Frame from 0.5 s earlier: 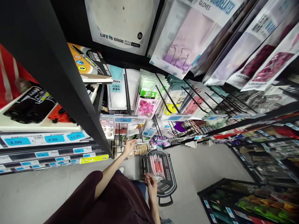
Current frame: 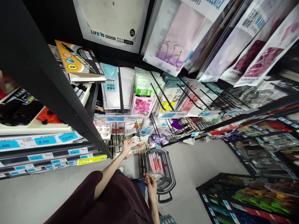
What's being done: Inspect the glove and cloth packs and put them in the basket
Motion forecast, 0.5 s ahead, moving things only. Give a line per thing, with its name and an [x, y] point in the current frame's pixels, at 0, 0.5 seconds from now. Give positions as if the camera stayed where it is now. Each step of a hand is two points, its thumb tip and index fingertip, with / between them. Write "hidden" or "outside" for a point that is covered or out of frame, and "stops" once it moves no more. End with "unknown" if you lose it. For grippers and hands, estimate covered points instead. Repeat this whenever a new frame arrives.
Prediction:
white glove pack with yellow picture: [137, 144] [133, 135]
left hand: [134, 138]/[135, 139] [133, 133]/[133, 133]

